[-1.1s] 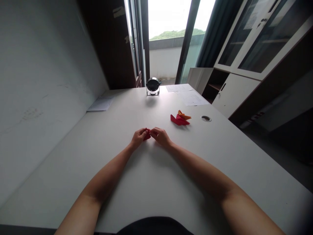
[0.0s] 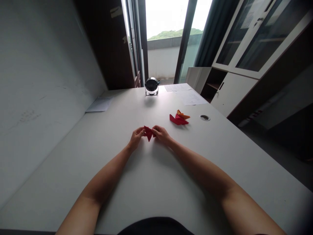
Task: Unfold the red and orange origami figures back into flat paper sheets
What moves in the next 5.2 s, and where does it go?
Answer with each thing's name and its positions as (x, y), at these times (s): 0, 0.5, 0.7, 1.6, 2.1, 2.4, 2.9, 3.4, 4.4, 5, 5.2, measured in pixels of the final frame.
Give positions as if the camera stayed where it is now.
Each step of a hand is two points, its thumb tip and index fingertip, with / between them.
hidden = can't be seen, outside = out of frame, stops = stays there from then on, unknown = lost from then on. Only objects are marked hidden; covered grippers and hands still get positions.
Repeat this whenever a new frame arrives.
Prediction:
left hand: (145, 130)/(148, 128) (145, 131)/(148, 129) (146, 131)/(149, 129) (147, 133)/(148, 133) (150, 134)/(149, 134) (149, 135)/(149, 135) (150, 136)/(149, 136) (150, 135)/(149, 135) (148, 135)/(149, 134) stops
right hand: (152, 130)/(152, 132) (152, 130)/(152, 133) (152, 130)/(152, 132) (149, 134)/(152, 136) (149, 135)/(151, 136) (149, 135)/(151, 136) (149, 135)/(150, 135) (150, 136)/(149, 134) (148, 138)/(148, 133) stops

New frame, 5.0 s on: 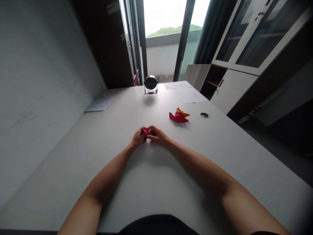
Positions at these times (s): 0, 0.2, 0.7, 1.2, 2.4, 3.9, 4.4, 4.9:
right hand: (147, 137)/(147, 132) (147, 137)/(147, 132) (148, 136)/(148, 132) (148, 136)/(146, 132) (152, 132)/(152, 131) stops

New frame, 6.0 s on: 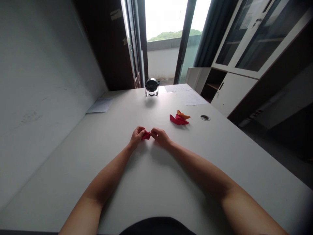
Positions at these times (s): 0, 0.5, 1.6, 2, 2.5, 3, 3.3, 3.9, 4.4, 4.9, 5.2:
left hand: (145, 130)/(144, 130) (146, 131)/(148, 131) (148, 132)/(150, 132) stops

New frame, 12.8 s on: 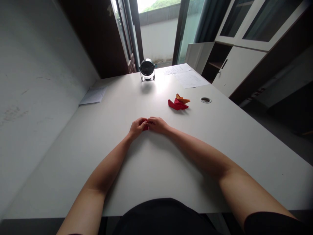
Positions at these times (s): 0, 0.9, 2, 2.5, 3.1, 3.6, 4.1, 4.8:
small red origami figure: (146, 126) (146, 126) (146, 126) (146, 126) (146, 126) (145, 125) (146, 120) (147, 120)
right hand: (148, 124)/(150, 126) (148, 124)/(149, 126) (148, 124)/(149, 126) (148, 124)/(149, 126) (148, 124)/(149, 126) (148, 124)/(150, 126) (150, 118)/(151, 121) (152, 117)/(151, 119)

